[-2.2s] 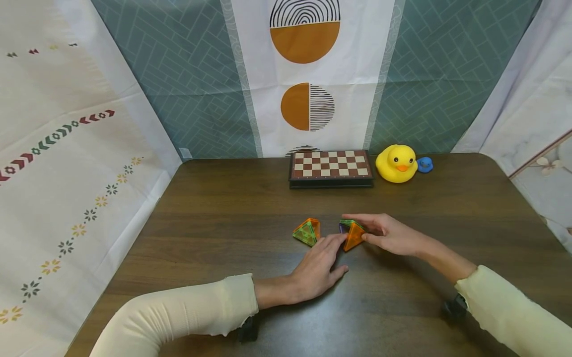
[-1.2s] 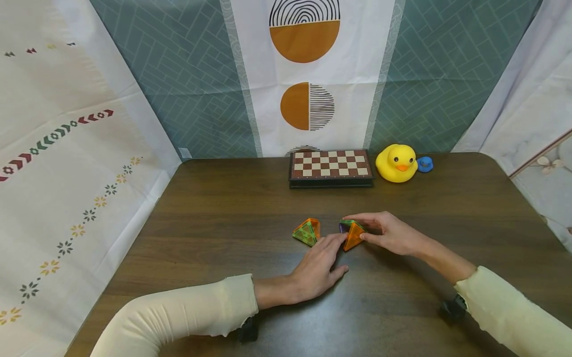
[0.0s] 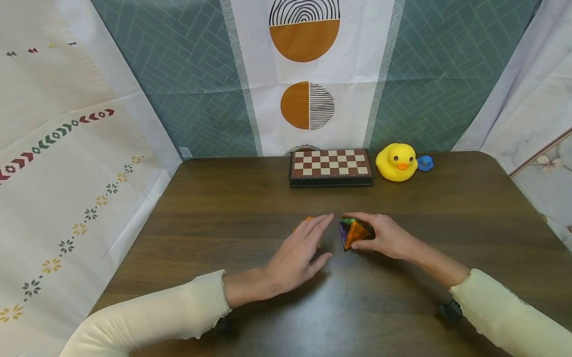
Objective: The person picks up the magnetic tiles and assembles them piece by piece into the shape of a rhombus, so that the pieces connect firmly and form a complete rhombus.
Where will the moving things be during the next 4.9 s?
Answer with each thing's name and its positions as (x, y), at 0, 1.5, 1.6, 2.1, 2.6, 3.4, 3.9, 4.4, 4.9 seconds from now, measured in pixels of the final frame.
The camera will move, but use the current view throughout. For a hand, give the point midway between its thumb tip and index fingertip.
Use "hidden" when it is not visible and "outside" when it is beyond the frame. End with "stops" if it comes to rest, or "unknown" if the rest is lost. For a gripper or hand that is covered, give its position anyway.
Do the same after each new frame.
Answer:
left hand: (330, 237) (301, 231) (301, 231) (306, 232) stops
right hand: (346, 231) (361, 231) (361, 231) (356, 231) stops

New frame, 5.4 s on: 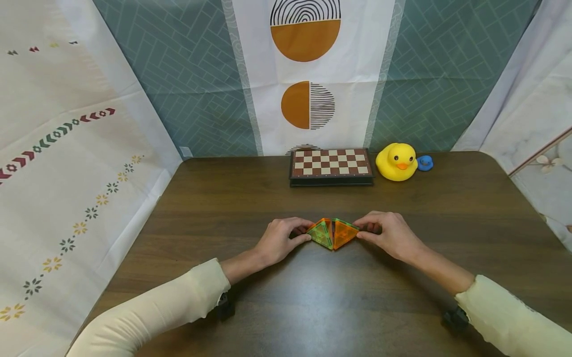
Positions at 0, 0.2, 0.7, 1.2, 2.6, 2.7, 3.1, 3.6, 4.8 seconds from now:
right hand: (354, 232) (354, 231) (353, 230) (349, 230) (329, 232) (332, 229) (349, 227) (350, 227) unknown

